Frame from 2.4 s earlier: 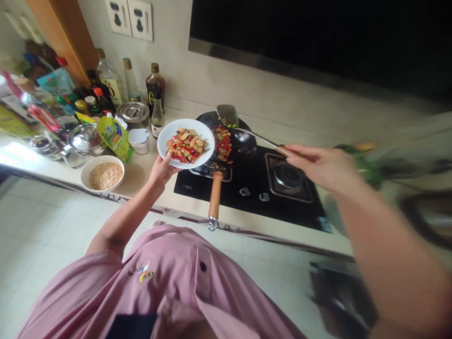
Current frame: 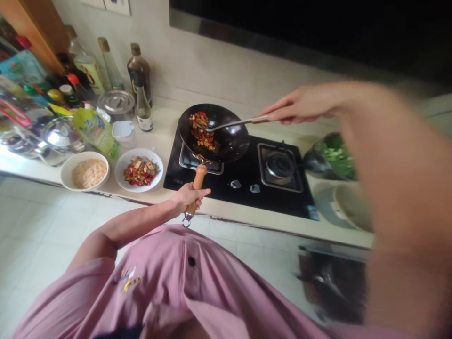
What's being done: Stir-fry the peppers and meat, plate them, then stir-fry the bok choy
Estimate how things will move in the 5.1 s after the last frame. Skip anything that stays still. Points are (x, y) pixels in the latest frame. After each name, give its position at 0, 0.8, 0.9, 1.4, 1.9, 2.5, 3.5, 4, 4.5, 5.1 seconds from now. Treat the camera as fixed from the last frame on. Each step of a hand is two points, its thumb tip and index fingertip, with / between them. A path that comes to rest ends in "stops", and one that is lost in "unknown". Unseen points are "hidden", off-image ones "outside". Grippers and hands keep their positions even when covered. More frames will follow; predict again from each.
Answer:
white plate: (139, 170) (139, 170) (139, 170) (139, 170) (138, 169) (159, 137) (198, 126) (173, 122) (157, 124) (159, 126)
metal spatula with wooden handle: hidden (216, 148) (216, 150) (222, 152) (228, 152) (246, 140) (250, 129) (244, 140) (237, 130) (245, 140)
stir-fried peppers and meat: hidden (201, 129) (201, 131) (203, 133) (206, 131) (221, 117) (200, 121) (174, 123) (159, 128) (160, 129)
left hand: (214, 188)/(201, 189) (212, 189)/(200, 189) (211, 189)/(200, 189) (155, 192)/(155, 194) (138, 189)/(134, 184) (151, 157)/(149, 149) (188, 141)/(188, 132) (161, 140)/(160, 133) (145, 147)/(145, 138) (145, 148)/(145, 139)

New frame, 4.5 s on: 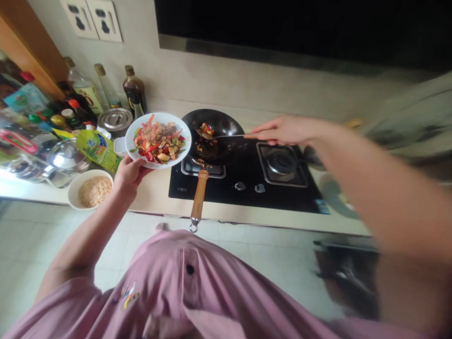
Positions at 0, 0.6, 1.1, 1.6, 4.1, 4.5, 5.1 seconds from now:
white plate: (158, 140) (160, 142) (160, 142) (165, 144) (141, 185) (140, 185) (142, 180)
metal spatula with wooden handle: (234, 136) (244, 145) (219, 153) (216, 150) (238, 140) (229, 142) (218, 145)
stir-fried peppers and meat: (159, 141) (160, 143) (161, 144) (164, 145) (142, 185) (141, 184) (142, 180)
left hand: (148, 162)/(147, 153) (149, 163)/(148, 154) (149, 162)/(147, 155) (152, 162)/(151, 155) (138, 204)/(133, 199) (138, 203)/(134, 200) (140, 198)/(135, 194)
right hand: (257, 136)/(254, 132) (265, 142)/(260, 139) (232, 164)/(228, 159) (228, 165)/(225, 160) (256, 140)/(255, 135) unknown

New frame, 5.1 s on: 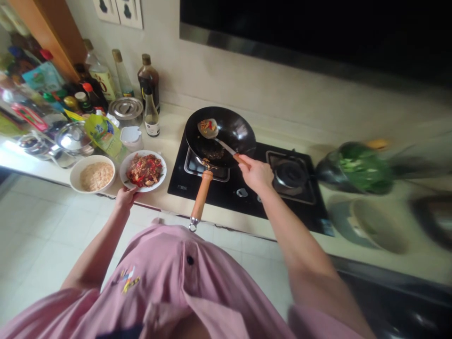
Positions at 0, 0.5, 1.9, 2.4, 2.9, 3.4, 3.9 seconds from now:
metal spatula with wooden handle: (225, 146) (238, 144) (262, 167) (269, 145) (252, 147) (237, 148) (214, 163)
black wok with wooden handle: (220, 136) (220, 136) (221, 141) (222, 142) (219, 144) (215, 152) (198, 171)
left hand: (139, 188)/(135, 184) (153, 200)/(152, 201) (193, 215)/(183, 207) (185, 218)/(175, 210) (175, 221)/(168, 212) (161, 233)/(157, 223) (153, 261)/(147, 250)
right hand: (240, 164)/(239, 157) (262, 167)/(261, 156) (310, 176)/(300, 166) (298, 150)/(301, 144) unknown

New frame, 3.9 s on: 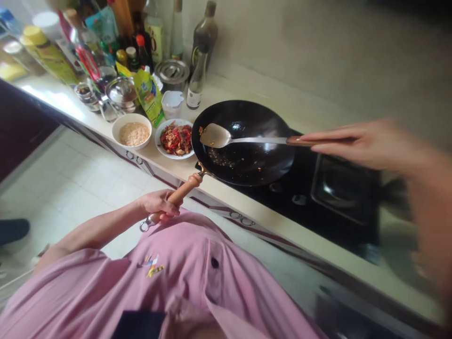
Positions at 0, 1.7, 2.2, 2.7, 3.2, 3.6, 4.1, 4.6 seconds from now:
metal spatula with wooden handle: (260, 140) (266, 114) (314, 130) (308, 147) (271, 145) (244, 144) (229, 143) (202, 150)
black wok with wooden handle: (243, 142) (243, 141) (268, 116) (280, 112) (270, 111) (266, 110) (263, 110) (257, 111)
left hand: (178, 215)/(172, 206) (187, 215)/(183, 205) (223, 184)/(215, 175) (239, 181)/(230, 172) (255, 176)/(243, 177) (243, 188)/(237, 181) (237, 173)/(235, 181) unknown
right hand: (312, 150)/(302, 139) (320, 140)/(322, 121) (347, 177)/(358, 160) (320, 180)/(305, 179) unknown

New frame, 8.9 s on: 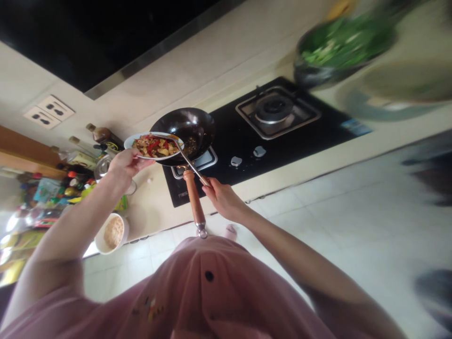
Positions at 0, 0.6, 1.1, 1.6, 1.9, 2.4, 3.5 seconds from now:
white plate: (154, 146) (153, 149) (153, 152) (146, 159) (145, 160) (162, 157) hidden
metal spatula with wooden handle: (192, 167) (191, 168) (187, 163) (179, 160) (178, 161) (203, 177) hidden
stir-fried peppers and meat: (155, 146) (155, 150) (154, 153) (147, 160) (146, 161) (163, 159) hidden
right hand: (205, 186)/(205, 185) (205, 187)/(204, 186) (206, 186)/(206, 182) (199, 191)/(199, 183) (194, 199)/(198, 190) (234, 219)/(227, 209) unknown

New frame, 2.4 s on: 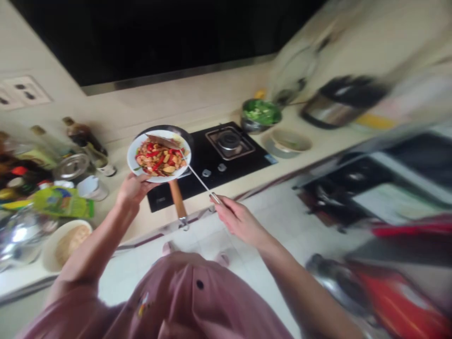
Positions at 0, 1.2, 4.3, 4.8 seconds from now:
metal spatula with wooden handle: (196, 175) outside hidden hidden
right hand: (220, 205)/(212, 202) outside unknown

